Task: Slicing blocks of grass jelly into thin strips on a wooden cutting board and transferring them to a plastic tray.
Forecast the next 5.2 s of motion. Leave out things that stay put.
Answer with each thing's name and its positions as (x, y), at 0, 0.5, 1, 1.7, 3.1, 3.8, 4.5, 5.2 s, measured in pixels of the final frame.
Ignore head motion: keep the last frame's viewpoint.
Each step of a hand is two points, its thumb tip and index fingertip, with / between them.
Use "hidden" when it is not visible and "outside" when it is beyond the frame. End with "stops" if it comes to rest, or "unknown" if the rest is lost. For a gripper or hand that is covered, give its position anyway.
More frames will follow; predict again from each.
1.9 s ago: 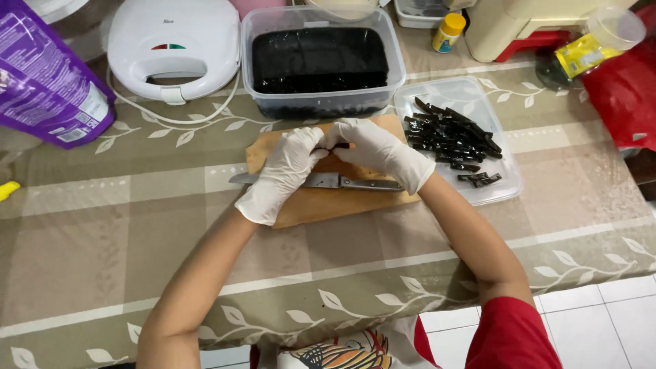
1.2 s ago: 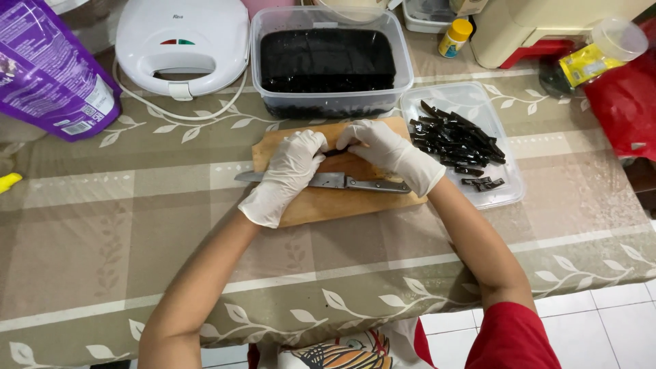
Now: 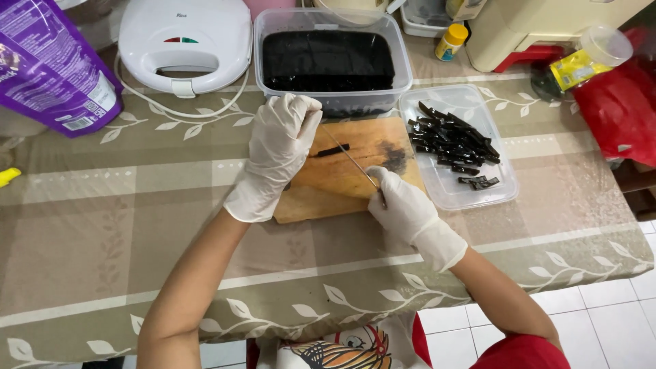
steel kitchen knife: (367, 176) (374, 190) (371, 194) (368, 195) (366, 199) (360, 200) (364, 201) (354, 200)
left hand: (319, 113)/(317, 110) (340, 152)/(336, 142) (340, 151)/(337, 145) (338, 152)/(335, 145) (331, 155)/(327, 149) (330, 154)/(326, 148) (316, 159)/(313, 154) (324, 155)/(320, 150)
right hand: (373, 200)/(365, 173) (381, 208)/(375, 172) (378, 214)/(371, 178) (373, 219)/(370, 179) (369, 223)/(366, 188) (366, 222)/(362, 191) (369, 222)/(367, 192) (360, 220)/(354, 189)

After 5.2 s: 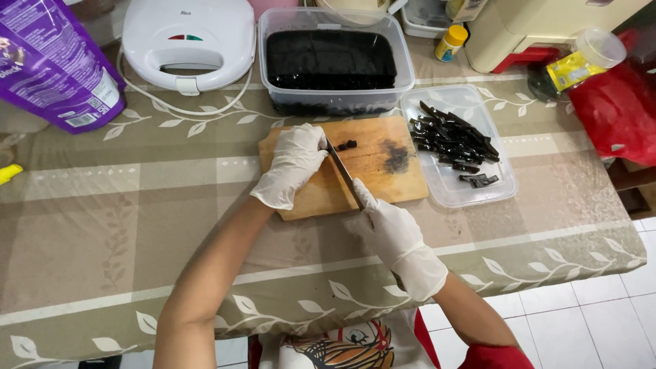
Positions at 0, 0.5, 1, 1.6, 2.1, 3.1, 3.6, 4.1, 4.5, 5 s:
steel kitchen knife: (358, 198) (363, 199) (330, 176) stops
left hand: (327, 154)/(323, 148) (326, 153)/(323, 149) (327, 144)/(321, 131) (334, 152)/(328, 136) (337, 151)/(325, 137) (308, 80)/(310, 65) (331, 105)/(330, 90) (344, 154)/(334, 144) (341, 142)/(333, 135) (317, 88)/(318, 79)
right hand: (364, 217)/(358, 186) (371, 221)/(365, 186) (362, 197)/(339, 172) (336, 184)/(342, 168) (340, 185)/(336, 167) (350, 143)/(343, 139) (358, 82)/(351, 67) (363, 106)/(353, 88) (351, 151)/(346, 140) (351, 151)/(348, 140)

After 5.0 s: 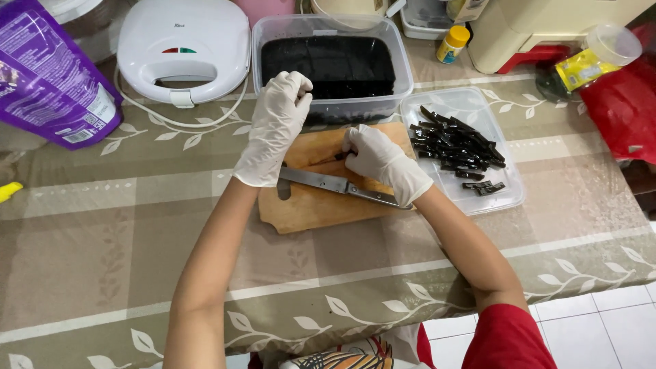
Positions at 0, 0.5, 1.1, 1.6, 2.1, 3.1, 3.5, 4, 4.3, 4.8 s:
black grass jelly strip: (477, 186) (477, 186) (477, 186) (477, 186) (477, 186) (478, 184) (479, 182) (494, 159) (455, 155) (387, 148)
left hand: (309, 98)/(310, 89) (310, 99)/(314, 85) (340, 158)/(340, 154) (339, 150)/(344, 143) (317, 85)/(321, 78) (466, 186)/(467, 176) (463, 178)/(467, 174) (471, 169)/(477, 166) (466, 160)/(471, 155) (379, 146)/(379, 138)
right hand: (348, 160)/(346, 149) (354, 140)/(353, 128) (377, 91)/(366, 78) (462, 146)/(458, 137) (497, 176)/(494, 166) (494, 194)/(493, 183) (493, 195)/(494, 180) (501, 160)/(498, 153) (482, 137)/(472, 134) (395, 153)/(389, 143)

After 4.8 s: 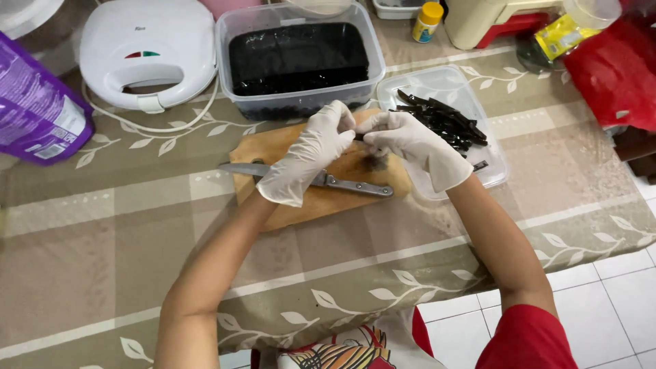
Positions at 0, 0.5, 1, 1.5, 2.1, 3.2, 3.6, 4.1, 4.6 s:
steel kitchen knife: (316, 178) (316, 178) (316, 178) (303, 176) (308, 175) (345, 190) (345, 191) (339, 190) (350, 200)
black grass jelly strip: (359, 136) (301, 154) (306, 152) stops
left hand: (352, 134)/(352, 126) (294, 158)/(296, 150) (294, 157)/(296, 153) (299, 151)/(296, 143) (313, 147)/(311, 135) (312, 155)/(306, 144) stops
right hand: (366, 140)/(360, 131) (307, 157)/(303, 150) (318, 148)/(313, 142) (320, 189)/(318, 170) (327, 191)/(321, 170) (355, 216)/(348, 182) (356, 216)/(347, 181) (351, 218)/(335, 182) (356, 223)/(350, 189)

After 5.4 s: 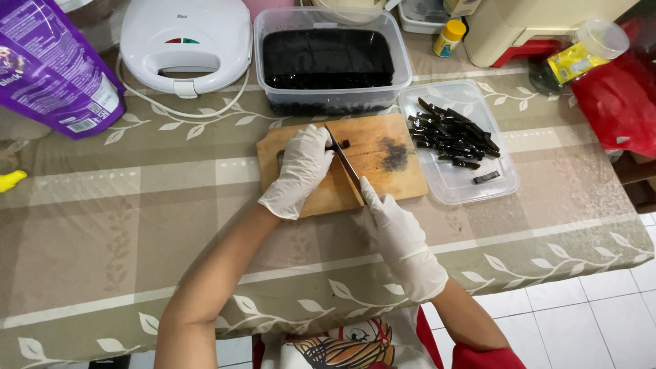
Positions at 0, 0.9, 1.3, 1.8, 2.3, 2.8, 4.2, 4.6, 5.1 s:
steel kitchen knife: (362, 190) (363, 201) (358, 196) (359, 200) (354, 196) (357, 199) (357, 200) (345, 187) (322, 172)
left hand: (332, 152)/(327, 146) (328, 154)/(323, 147) (324, 155)/(318, 150) (323, 155)/(318, 150) (323, 155)/(317, 149) (319, 158)/(315, 153) (321, 154)/(315, 151) (315, 136)/(310, 125) (323, 156)/(321, 148)
right hand: (371, 215)/(363, 179) (369, 223)/(363, 189) (368, 220)/(360, 186) (369, 225)/(362, 191) (363, 220)/(355, 187) (368, 225)/(361, 190) (368, 226)/(361, 194) (366, 212)/(354, 184) (341, 183)/(325, 170)

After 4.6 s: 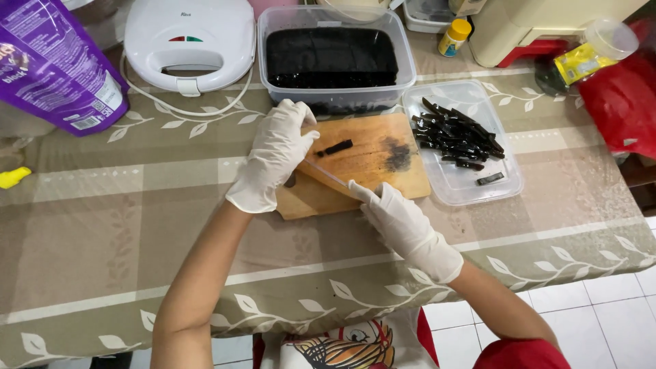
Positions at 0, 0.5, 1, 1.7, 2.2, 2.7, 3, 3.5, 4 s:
steel kitchen knife: (346, 188) (324, 172) stops
left hand: (316, 136)/(311, 124) (325, 157)/(322, 148) (321, 155)/(324, 151) (322, 157)/(323, 151) (320, 123)/(322, 113) (322, 92)/(323, 81) (335, 148)/(328, 135) (337, 154)/(329, 146) (351, 151)/(326, 144)
right hand: (367, 213)/(355, 184) (342, 183)/(327, 170) (338, 185)/(328, 171) (350, 152)/(348, 140) (353, 153)/(354, 144) (362, 87)/(362, 74) (359, 86)/(351, 68) (347, 152)/(340, 138) (345, 157)/(348, 146)

